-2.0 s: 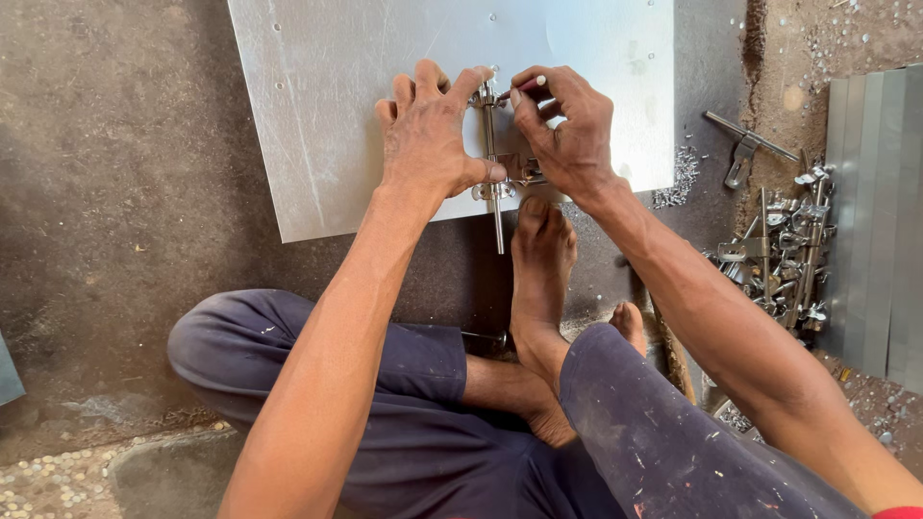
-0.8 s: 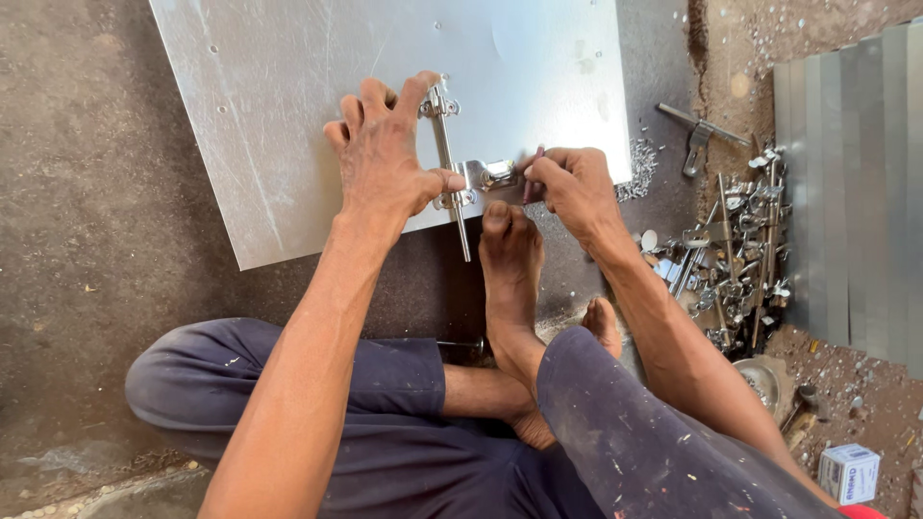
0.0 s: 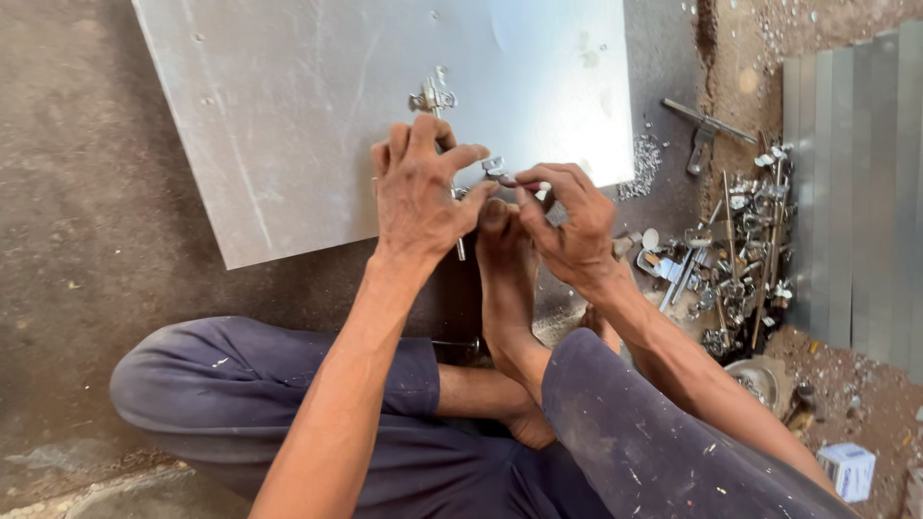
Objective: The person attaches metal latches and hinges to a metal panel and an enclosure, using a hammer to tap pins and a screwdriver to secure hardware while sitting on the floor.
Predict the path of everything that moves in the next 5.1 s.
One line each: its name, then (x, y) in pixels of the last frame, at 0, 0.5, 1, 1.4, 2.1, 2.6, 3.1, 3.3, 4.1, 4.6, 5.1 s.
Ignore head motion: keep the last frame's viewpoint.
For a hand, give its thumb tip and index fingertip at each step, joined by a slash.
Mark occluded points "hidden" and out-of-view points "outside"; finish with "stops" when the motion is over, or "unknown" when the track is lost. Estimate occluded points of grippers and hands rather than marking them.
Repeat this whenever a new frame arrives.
shiny sheet-metal panel with folded rim: (392, 87) (392, 87) (392, 87) (392, 87) (410, 88) (418, 66) (405, 75) stops
sliding latch bolt with hasp: (448, 173) (450, 168) (450, 166) (450, 155) (417, 286) stops
red pencil: (525, 185) (521, 183) (514, 167) (550, 208) (534, 218) stops
wooden-handled hammer: (659, 344) (659, 344) (659, 344) (659, 344) (659, 344) (659, 344) (659, 344) (662, 297) (731, 267) (855, 269) (820, 283)
flat-headed steel punch: (460, 345) (460, 345) (460, 345) (460, 345) (460, 345) (460, 345) (441, 338) (429, 288) (495, 186) stops
small chrome bolt guide bracket: (456, 195) hidden hidden hidden (397, 294) stops
small chrome latch staple: (495, 167) (491, 168) (487, 172) (590, 192) stops
left hand: (495, 193)/(485, 157) (494, 189)/(484, 160) (486, 188)/(483, 160) (445, 159)/(423, 91) (364, 194)/(382, 204) (412, 212)/(423, 216) (423, 345)/(434, 326) (437, 304)/(438, 292) (486, 183)/(490, 164) (483, 187)/(490, 175) (485, 188)/(489, 177)
right hand: (519, 188)/(523, 173) (517, 187)/(516, 172) (516, 171)/(517, 158) (543, 215)/(555, 201) (623, 153)/(604, 170) (635, 163)/(629, 179) (623, 266)/(641, 245) (628, 332)/(654, 319) (624, 305)/(609, 265) (654, 314)/(643, 267) (654, 324)/(647, 285)

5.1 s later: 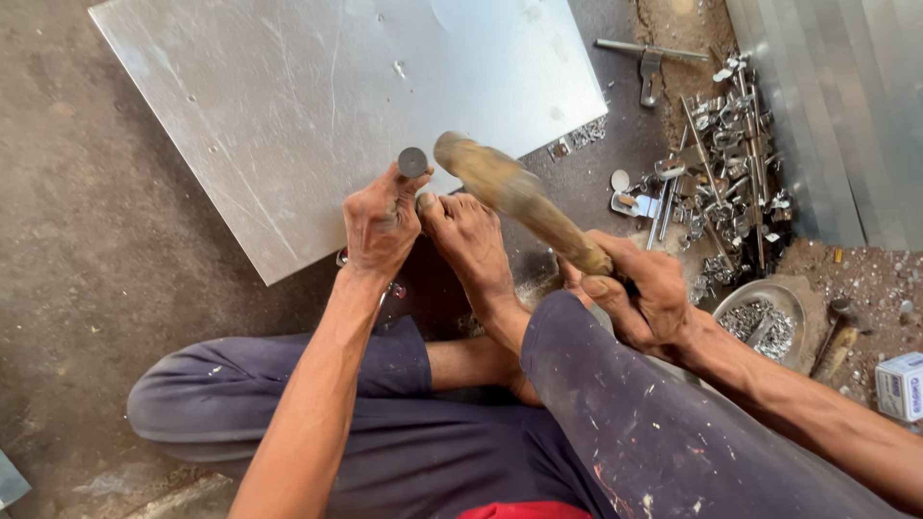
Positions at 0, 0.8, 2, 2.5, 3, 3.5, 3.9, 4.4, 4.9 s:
shiny sheet-metal panel with folded rim: (346, 84) (346, 84) (346, 84) (346, 84) (346, 84) (346, 94) (359, 116) stops
wooden-handled hammer: (541, 216) (554, 206) (649, 147) (637, 164) (591, 186) (598, 33) (454, 182) (482, 130) (492, 140)
flat-headed steel punch: (412, 167) (440, 148) (461, 102) (476, 126) (488, 135) (190, 208) (300, 126) (369, 108) (379, 109)
left hand: (418, 174)/(419, 162) (444, 157)/(440, 139) (472, 119)/(470, 111) (479, 142)/(478, 133) (484, 147)/(479, 139) (217, 219)/(193, 201) (323, 118)/(326, 114) (379, 120)/(378, 110) (391, 122)/(389, 118)
right hand: (594, 276)/(581, 237) (584, 263)/(572, 253) (628, 241)/(618, 222) (629, 257)/(624, 227) (598, 257)/(586, 236) (555, 118)/(591, 110) (509, 233)/(512, 194) (530, 200)/(527, 170) (529, 219)/(525, 188)

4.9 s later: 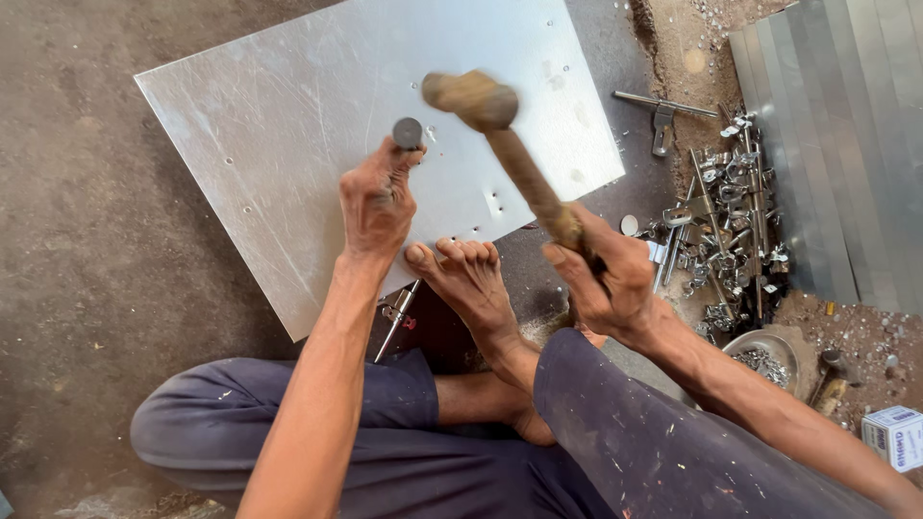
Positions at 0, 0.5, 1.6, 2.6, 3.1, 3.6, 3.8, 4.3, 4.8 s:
shiny sheet-metal panel with folded rim: (387, 141) (387, 141) (387, 129) (353, 96) stops
sliding latch bolt with hasp: (397, 317) (397, 317) (402, 300) (349, 300) stops
wooden-handled hammer: (528, 176) (657, 147) (573, 298) stops
flat-headed steel punch: (408, 138) (438, 130) (436, 330) stops
small chrome bolt guide bracket: hidden hidden (392, 322) (281, 366) (440, 230) (436, 225) (444, 235) (446, 242) (456, 240)
left hand: (418, 151)/(416, 147) (439, 142)/(437, 138) (380, 289)/(362, 268) (277, 365)/(258, 325) (449, 251)/(444, 232) (449, 257)/(440, 229) (448, 263)/(441, 238) (442, 269)/(438, 247) (446, 258)/(451, 235)
right hand: (550, 251)/(545, 221) (625, 246)/(616, 235) (540, 217)/(529, 196) (627, 133)/(631, 120) (555, 195)/(556, 197) (464, 249)/(461, 235) (462, 260)/(457, 242) (485, 242)/(471, 229) (475, 234)/(467, 221)

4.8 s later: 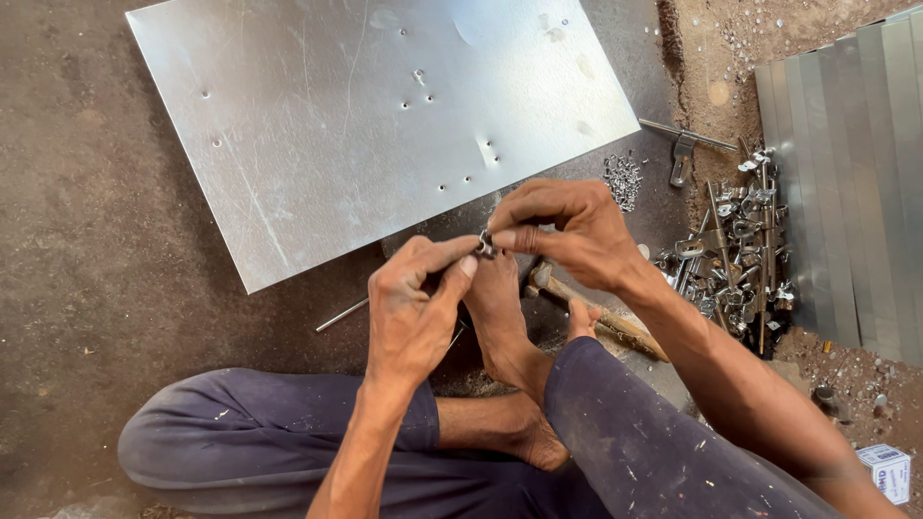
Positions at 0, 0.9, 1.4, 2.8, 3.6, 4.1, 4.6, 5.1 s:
shiny sheet-metal panel with folded rim: (382, 101) (382, 101) (382, 101) outside (337, 100) (304, 43) (326, 132) (316, 130)
rectangular steel block: (440, 226) (440, 226) (440, 226) (440, 226) (453, 209) (411, 155) hidden hidden
small chrome bolt guide bracket: (485, 245) (455, 171) (441, 168) hidden hidden hidden hidden hidden
left hand: (473, 262)/(479, 239) (439, 167)/(434, 162) (430, 192)/(420, 177) (583, 274)/(588, 224) (373, 178)/(373, 171) (312, 94)/(334, 110) (419, 247)/(412, 248) (420, 254)/(411, 247)
right hand: (502, 240)/(495, 227) (472, 166)/(473, 155) (466, 159)/(460, 153) (643, 28)/(681, 35) (446, 229)/(454, 212) (374, 156)/(421, 89) (516, 188)/(524, 182) (521, 187)/(527, 188)

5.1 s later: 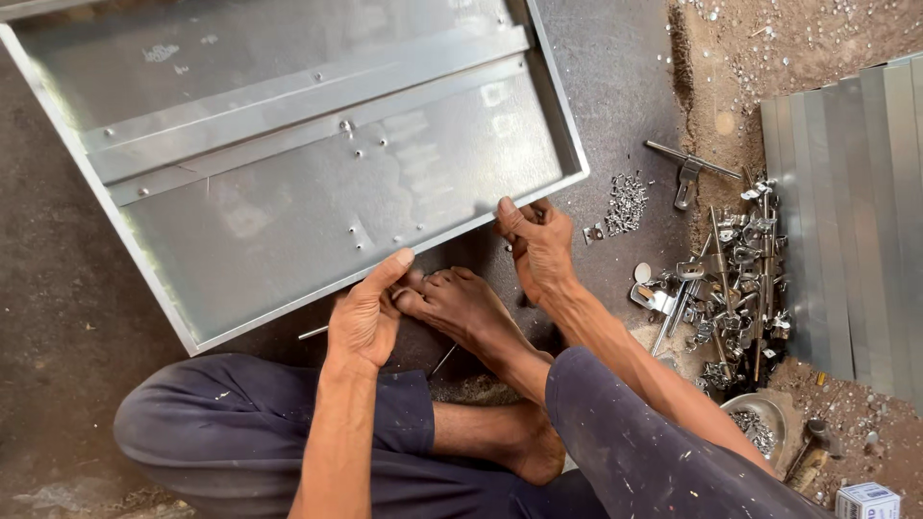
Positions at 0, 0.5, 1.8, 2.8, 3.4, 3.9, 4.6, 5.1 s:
shiny sheet-metal panel with folded rim: (303, 137) (294, 134) (333, 109) (348, 73) (377, 66) (368, 85) (372, 48) (372, 48)
wooden-handled hammer: (575, 315) (580, 304) (743, 190) (519, 82) (527, 220) (608, 218) (642, 299) (657, 314)
small chrome latch staple: (593, 234) (593, 234) (593, 234) (593, 234) (593, 234) (593, 234) (594, 245) (621, 237)
left hand: (401, 263)/(393, 256) (384, 255)/(356, 230) (397, 242)/(343, 206) (407, 194)/(406, 195) (398, 205)/(353, 171) (393, 216)/(347, 184) (577, 249)/(576, 242) (581, 246)/(589, 236)
right hand: (504, 201)/(512, 202) (563, 318)/(577, 300) (405, 324)/(386, 312) (494, 177)/(521, 153) (538, 274)/(531, 256) (575, 269)/(574, 285) (633, 339)/(646, 325) (632, 250)/(636, 242)

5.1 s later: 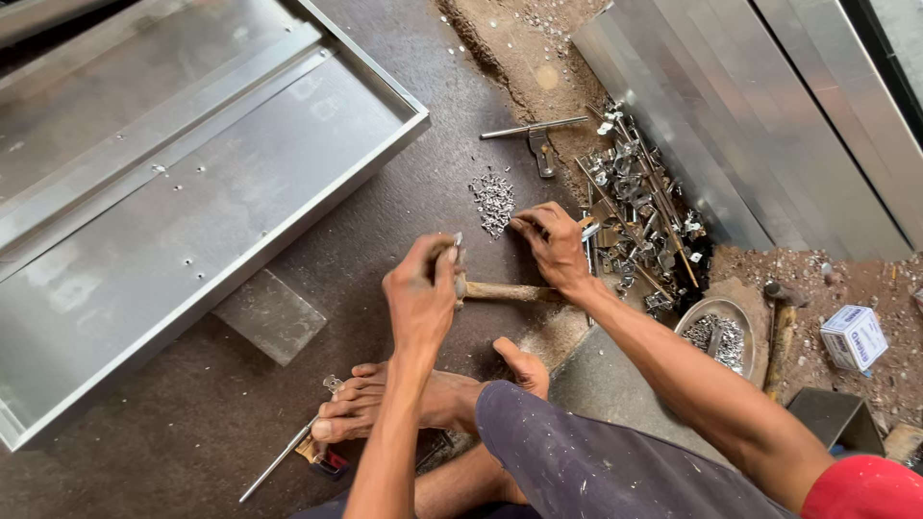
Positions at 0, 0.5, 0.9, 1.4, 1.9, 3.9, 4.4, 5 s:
shiny sheet-metal panel with folded rim: (151, 180) (151, 180) (151, 180) (151, 180) (151, 180) outside (27, 149) (214, 265)
small chrome latch staple: (457, 242) (404, 273) (383, 276) (376, 297) (365, 308) outside outside hidden
left hand: (448, 255)/(451, 241) (411, 285)/(402, 268) (397, 288)/(394, 278) (396, 302)/(394, 290) (370, 318)/(369, 303) outside outside (213, 415)/(205, 396)
right hand: (513, 224)/(515, 213) (466, 203)/(458, 197) (405, 284)/(401, 271) (401, 298)/(399, 284) (384, 293)/(377, 286) (29, 205)/(34, 177) (14, 217)/(28, 168) (263, 312)/(261, 332)

